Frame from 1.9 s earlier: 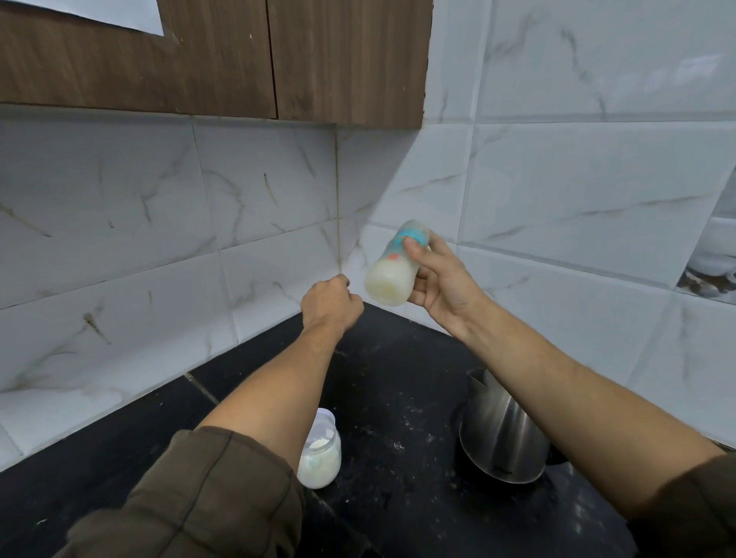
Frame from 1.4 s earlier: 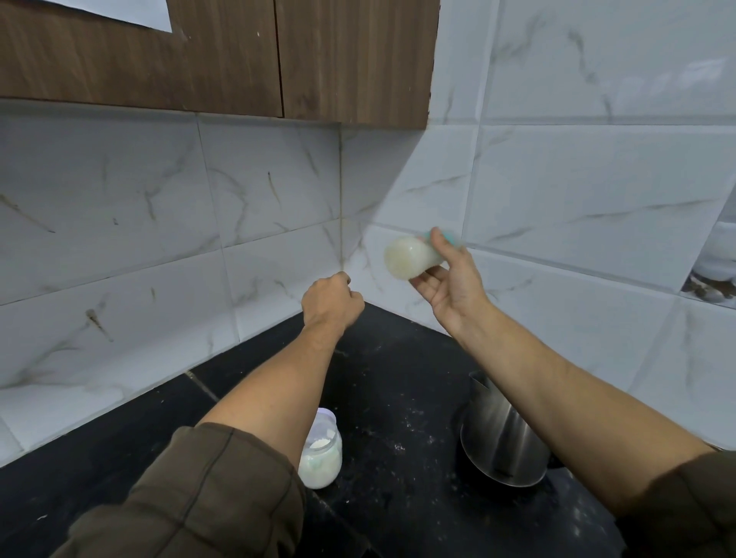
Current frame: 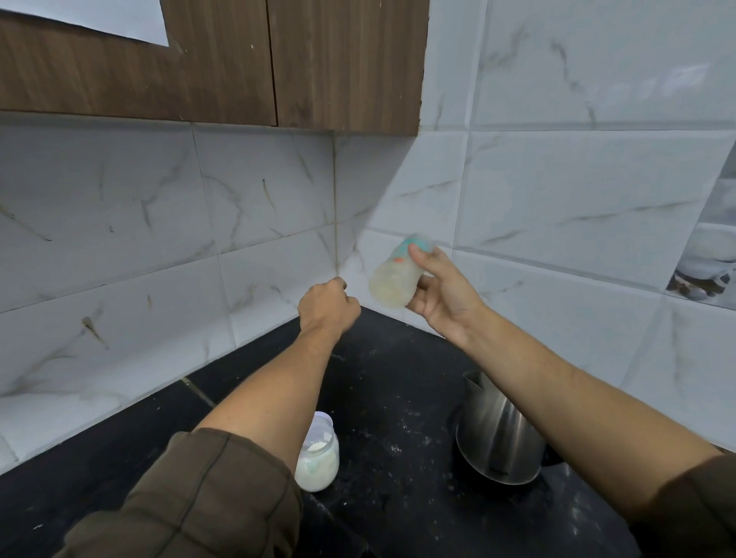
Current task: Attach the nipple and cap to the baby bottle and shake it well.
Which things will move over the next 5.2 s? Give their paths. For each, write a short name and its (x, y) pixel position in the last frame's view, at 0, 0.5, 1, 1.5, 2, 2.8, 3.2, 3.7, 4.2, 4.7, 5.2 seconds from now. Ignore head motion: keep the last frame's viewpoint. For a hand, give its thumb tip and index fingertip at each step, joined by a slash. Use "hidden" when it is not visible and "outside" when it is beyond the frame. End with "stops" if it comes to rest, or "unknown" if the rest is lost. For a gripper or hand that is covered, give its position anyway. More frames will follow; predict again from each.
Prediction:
baby bottle with teal collar: (400, 273) (393, 279) (396, 273) (409, 250) (412, 249) (413, 252) (417, 245) (395, 261) (376, 279) (383, 272) (407, 264)
right hand: (408, 249)/(407, 246) (400, 254)/(399, 247) (403, 250)/(406, 243) (419, 229)/(415, 233) (426, 225)/(424, 232) (426, 229)/(424, 235) (431, 226)/(431, 233) (401, 241)/(396, 244) (378, 255)/(380, 249) (392, 247)/(397, 237) (406, 253)/(424, 238)

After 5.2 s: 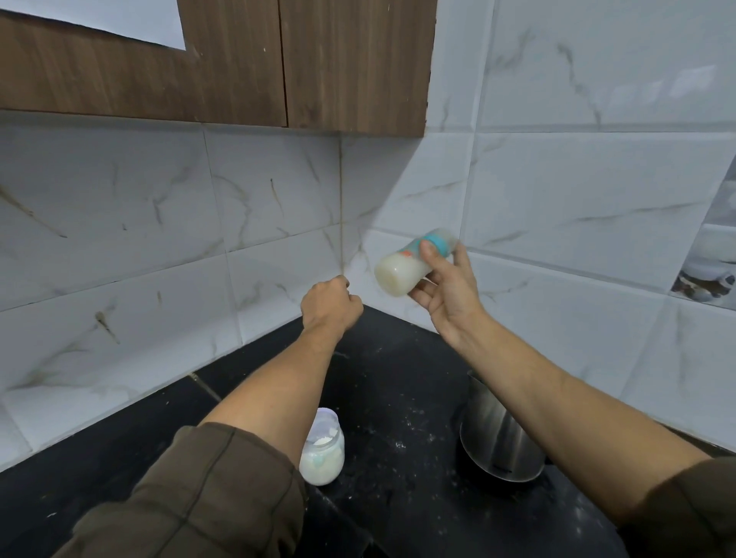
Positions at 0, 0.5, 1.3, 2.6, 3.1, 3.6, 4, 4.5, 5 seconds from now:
baby bottle with teal collar: (413, 262) (399, 338) (382, 367) (392, 364) (395, 364) (390, 397) (393, 400) (395, 386) (413, 398)
left hand: (345, 295)/(343, 287) (342, 303)/(341, 298) (334, 322)/(332, 315) (341, 313)/(338, 305) (338, 315)/(336, 304) (339, 315)/(338, 305) (340, 315)/(339, 305) (337, 317)/(336, 307) (337, 336)/(336, 327)
right hand: (413, 251)/(430, 237) (396, 323)/(396, 324) (378, 374)/(386, 329) (386, 353)/(392, 328) (388, 348)/(388, 355) (379, 369)/(380, 386) (379, 374)/(381, 391) (388, 365)/(396, 363) (405, 409)/(421, 379)

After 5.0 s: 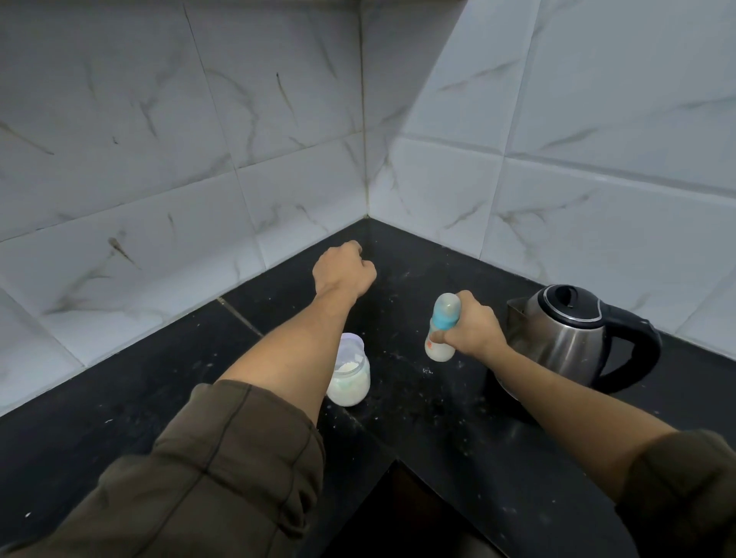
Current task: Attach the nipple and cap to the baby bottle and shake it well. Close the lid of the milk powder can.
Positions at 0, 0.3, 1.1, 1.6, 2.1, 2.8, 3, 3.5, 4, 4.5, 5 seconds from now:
baby bottle with teal collar: (443, 328) (438, 342) stops
lavender jar lid: (350, 345) (350, 345) (350, 345) (341, 345) (341, 345) (332, 293) (334, 305) (335, 349) (337, 354) (335, 356) (344, 351)
left hand: (360, 262)/(358, 253) (357, 271)/(354, 261) (327, 269)/(326, 259) (289, 290)/(288, 281) (290, 293)/(288, 287) (305, 292)/(303, 283) (302, 309)/(306, 294) (326, 387)/(319, 336) (350, 395)/(332, 358) (350, 394)/(330, 361) (341, 391)/(328, 362)
right hand: (434, 339)/(453, 308) (430, 355)/(447, 321) (379, 295)/(390, 272) (337, 338)/(341, 323) (335, 358)/(348, 337) (326, 303)/(347, 294) (328, 323)/(354, 317) (335, 377)/(354, 353) (334, 384)/(341, 346) (316, 358)/(364, 354) (330, 367)/(354, 333)

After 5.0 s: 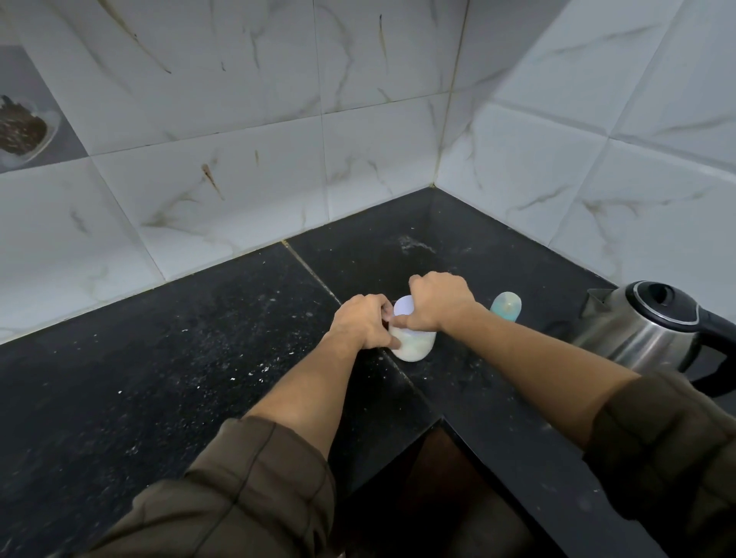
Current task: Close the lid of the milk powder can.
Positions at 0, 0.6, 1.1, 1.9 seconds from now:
clear milk powder jar: (412, 334) (414, 332) (430, 293) (515, 295)
lavender jar lid: (409, 308) (414, 306) (434, 266) (522, 270)
left hand: (398, 345)/(389, 317) (418, 346)/(402, 318) (433, 312)/(415, 264) (478, 262)/(465, 232)
right hand: (393, 320)/(419, 293) (405, 325)/(428, 309) (423, 278)/(448, 264) (506, 277)/(530, 274)

